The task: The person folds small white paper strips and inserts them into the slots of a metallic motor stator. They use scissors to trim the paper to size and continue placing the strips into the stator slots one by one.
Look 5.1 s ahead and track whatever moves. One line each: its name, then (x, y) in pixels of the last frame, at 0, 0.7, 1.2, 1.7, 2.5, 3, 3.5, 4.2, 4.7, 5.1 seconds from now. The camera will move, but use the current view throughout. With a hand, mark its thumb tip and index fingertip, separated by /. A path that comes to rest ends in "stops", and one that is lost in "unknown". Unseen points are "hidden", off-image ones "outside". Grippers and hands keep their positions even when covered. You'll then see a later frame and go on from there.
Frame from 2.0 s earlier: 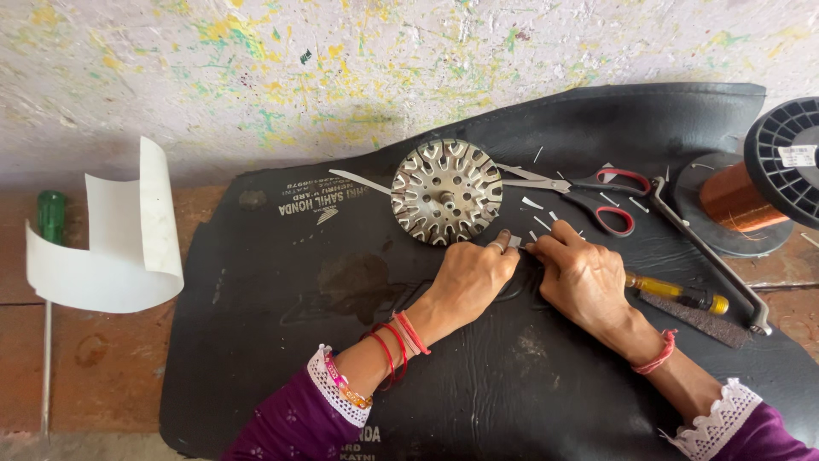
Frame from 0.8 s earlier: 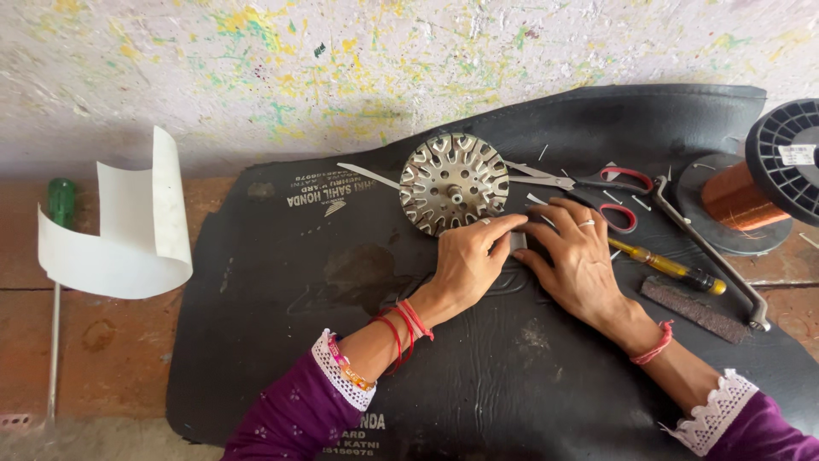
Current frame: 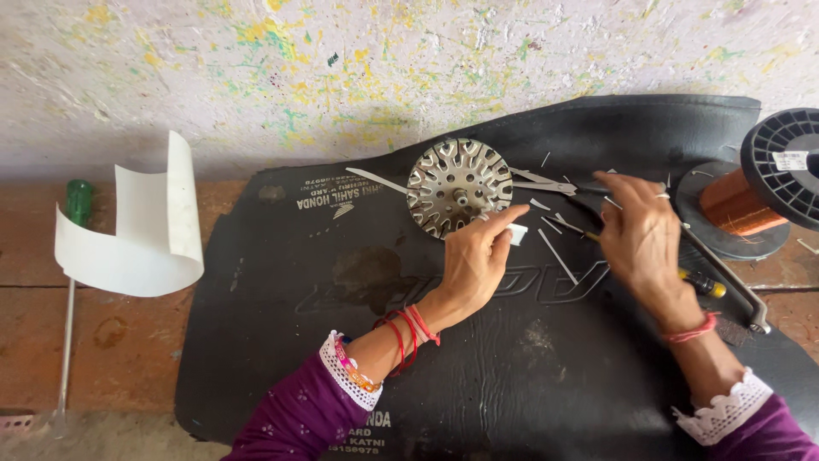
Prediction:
small white paper piece: (516, 234) (508, 213) (515, 152) (539, 170) (555, 189) (553, 189) (550, 183) (567, 215) (564, 213) (574, 228)
scissors with red and black handles: (580, 191) (619, 169) (561, 211) (559, 226) (570, 238) (568, 239) (568, 233) (573, 239) (571, 238) (581, 238)
left hand: (507, 233)/(522, 211) (512, 216)/(515, 198) (515, 152)/(517, 143) (544, 175)/(544, 165) (557, 191)/(560, 184) (555, 192)/(558, 182) (557, 189)/(560, 180) (561, 205)/(570, 199) (560, 201)/(567, 198) (572, 216)/(580, 213)
right hand: (606, 207)/(600, 180) (633, 204)/(626, 194) (542, 267)/(544, 239) (531, 292)/(551, 253) (542, 312)/(570, 272) (539, 307)/(570, 279) (536, 296)/(568, 276) (537, 305)/(572, 271) (537, 299)/(577, 274) (544, 304)/(572, 257)

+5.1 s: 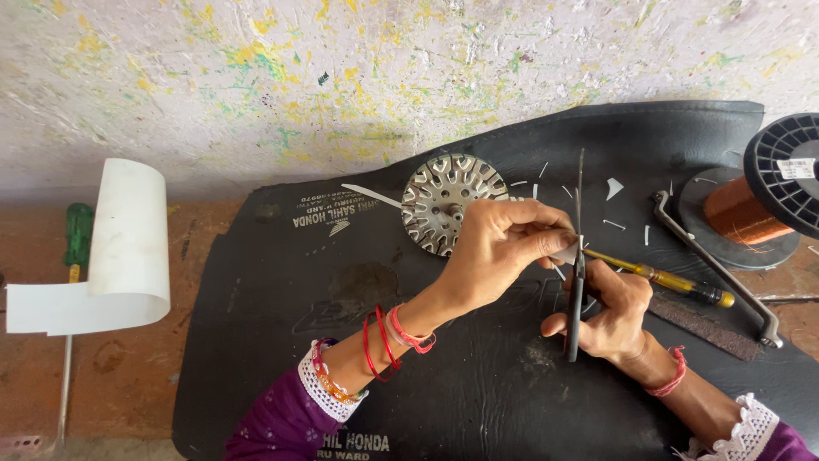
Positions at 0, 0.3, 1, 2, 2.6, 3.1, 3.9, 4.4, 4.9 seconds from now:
small white paper piece: (568, 250) (555, 237) (546, 224) (533, 251) (504, 269) (500, 268) (501, 258) (502, 251) (497, 250)
scissors with red and black handles: (578, 256) (585, 232) (590, 215) (573, 219) stops
left hand: (565, 238)/(573, 234) (554, 225)/(562, 221) (533, 220)/(537, 213) (525, 256)/(523, 249) (486, 277)/(489, 276) (492, 275)/(485, 282) (482, 282)/(484, 275) (491, 251)/(497, 247) (493, 257)/(490, 245)
right hand: (541, 326)/(569, 276) (541, 284)/(570, 267) (612, 246)/(630, 209) (546, 261)/(545, 247) (526, 280)/(516, 270) (527, 279)/(513, 271) (509, 263)/(512, 261) (514, 256)/(514, 234) (515, 258)/(511, 248)

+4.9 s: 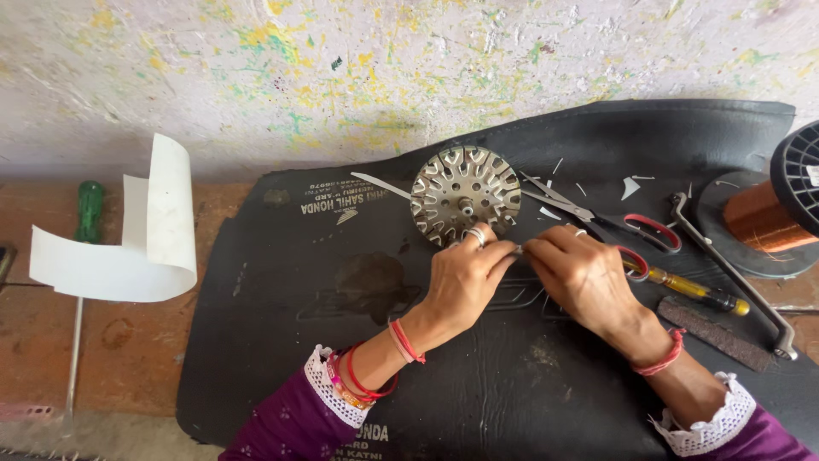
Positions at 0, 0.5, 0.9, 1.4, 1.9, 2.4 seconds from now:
left hand: (515, 256)/(512, 244) (511, 257)/(508, 251) (495, 267)/(496, 264) (499, 266)/(500, 266) (504, 280)/(499, 277) (507, 271)/(500, 269)
right hand: (536, 258)/(533, 247) (529, 263)/(527, 252) (530, 270)/(528, 263) (529, 272)/(530, 269) (529, 269)/(527, 260) (530, 255)/(530, 239)

